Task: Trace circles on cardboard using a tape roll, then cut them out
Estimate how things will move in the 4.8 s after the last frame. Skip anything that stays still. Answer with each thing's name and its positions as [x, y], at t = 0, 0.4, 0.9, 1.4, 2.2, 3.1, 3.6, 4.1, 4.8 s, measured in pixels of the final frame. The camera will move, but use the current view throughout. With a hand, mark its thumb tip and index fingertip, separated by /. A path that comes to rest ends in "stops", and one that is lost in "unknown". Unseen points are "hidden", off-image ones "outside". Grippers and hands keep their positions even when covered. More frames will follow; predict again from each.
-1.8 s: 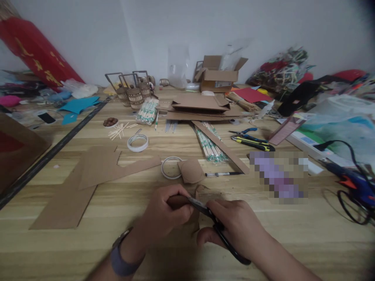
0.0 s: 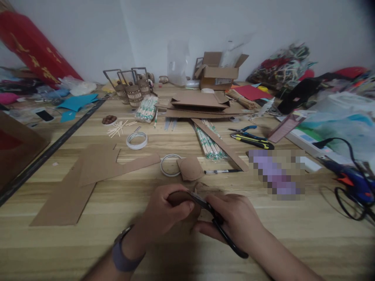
black scissors: [214, 215] [220, 191] [223, 191] [259, 201] [237, 190] [221, 187] [223, 188] [225, 191] [223, 206]
small round cardboard disc: [183, 201] [158, 189] [133, 198] stops
squarish cardboard piece with traced circle: [190, 169] [190, 169] [190, 169] [190, 169] [196, 173] [192, 184] [193, 187] [196, 188] [182, 191]
curved cardboard offcut: [195, 218] [193, 212] [195, 214] [242, 216] [247, 193] stops
left hand: [191, 205]/[194, 203] [162, 176]/[160, 174] [192, 246]/[196, 203] [244, 203]/[250, 187] [189, 170]/[189, 170] [190, 207]/[191, 198] unknown
right hand: [191, 224]/[208, 215] [208, 187]/[212, 186] [208, 183]/[214, 184] [235, 186]/[233, 183] [213, 182]/[216, 179] [202, 181]/[208, 183] [206, 184]/[210, 185] [205, 186]/[210, 186] [199, 208]/[204, 203]

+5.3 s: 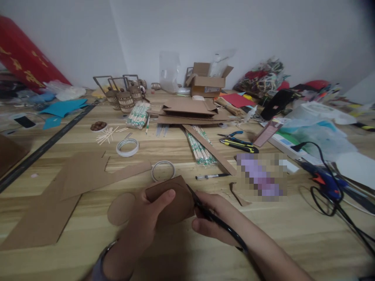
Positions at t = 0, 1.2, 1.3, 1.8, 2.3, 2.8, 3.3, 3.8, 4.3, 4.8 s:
black scissors: [211, 216] [209, 221] [209, 221] [208, 221] [209, 221] [208, 222] stops
squarish cardboard piece with traced circle: [171, 201] [172, 207] [172, 207] [172, 206] [174, 209] [174, 210] stops
left hand: [176, 189]/[172, 184] [176, 195]/[167, 186] [176, 194]/[167, 186] [176, 193]/[166, 188] [179, 194]/[170, 189] [183, 199]/[181, 195] stops
right hand: [187, 225]/[191, 218] [184, 226]/[186, 222] [185, 224]/[189, 223] [185, 222]/[197, 227] [182, 228]/[191, 225] [188, 232]/[188, 227] [187, 234]/[189, 227] [185, 234]/[192, 228] [186, 236]/[181, 220] [183, 232]/[184, 226]

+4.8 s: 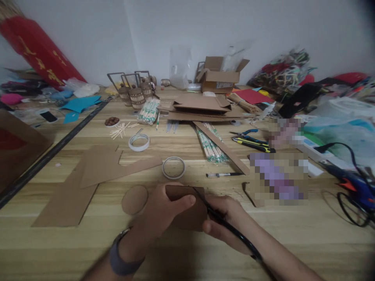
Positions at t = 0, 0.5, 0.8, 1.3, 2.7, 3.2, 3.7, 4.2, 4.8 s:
left hand: [195, 195]/[192, 192] [195, 196]/[192, 193] [194, 196]/[193, 191] [196, 197]/[194, 193] [197, 199]/[196, 197] [196, 200]/[196, 197] [197, 201]/[196, 199] [198, 204]/[199, 206] [195, 205]/[192, 205]
right hand: [198, 227]/[196, 221] [197, 226]/[203, 224] [197, 226]/[209, 226] [201, 229]/[191, 217] [197, 229]/[193, 202] [197, 224]/[208, 226] [198, 225]/[208, 227] [196, 231]/[200, 205] [197, 242]/[192, 198]

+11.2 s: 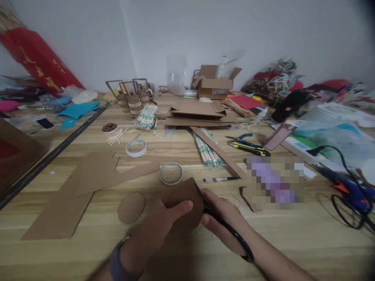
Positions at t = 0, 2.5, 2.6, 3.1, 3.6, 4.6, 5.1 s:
left hand: [192, 201]/[189, 192] [190, 198]/[188, 186] [190, 197]/[188, 187] [190, 196]/[187, 184] [194, 200]/[191, 189] [195, 204]/[190, 189] [191, 196]/[185, 187]
right hand: [195, 214]/[190, 200] [191, 213]/[191, 220] [191, 211]/[196, 223] [193, 214]/[199, 224] [194, 223]/[187, 195] [202, 226]/[183, 200] [200, 224]/[182, 203]

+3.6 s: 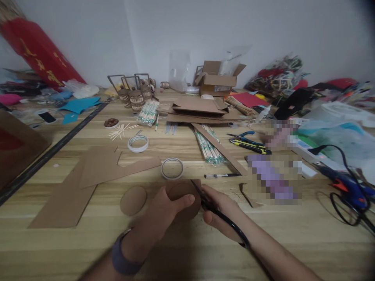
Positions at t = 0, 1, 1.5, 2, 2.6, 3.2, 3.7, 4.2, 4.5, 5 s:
black scissors: [217, 212] [217, 213] [216, 214] [216, 213] [217, 214] [215, 214] [228, 194] [223, 197] [223, 207] [222, 211]
squarish cardboard piece with traced circle: [183, 200] [184, 201] [183, 202] [183, 201] [184, 203] [183, 203] [185, 202] [184, 203] [177, 195] [181, 200]
left hand: [196, 194]/[192, 184] [196, 198]/[192, 184] [193, 190]/[187, 182] [192, 192]/[186, 184] [192, 193]/[186, 185] [191, 195]/[183, 186] [193, 189]/[187, 183] [194, 193]/[190, 185] [187, 185]/[178, 177] [191, 192]/[184, 181]
right hand: [195, 215]/[188, 190] [204, 217]/[185, 194] [202, 216]/[184, 196] [199, 220]/[188, 189] [207, 222]/[186, 189] [201, 221]/[185, 194] [207, 187]/[203, 187] [203, 190]/[205, 193] [202, 210]/[214, 214] [202, 216]/[211, 219]

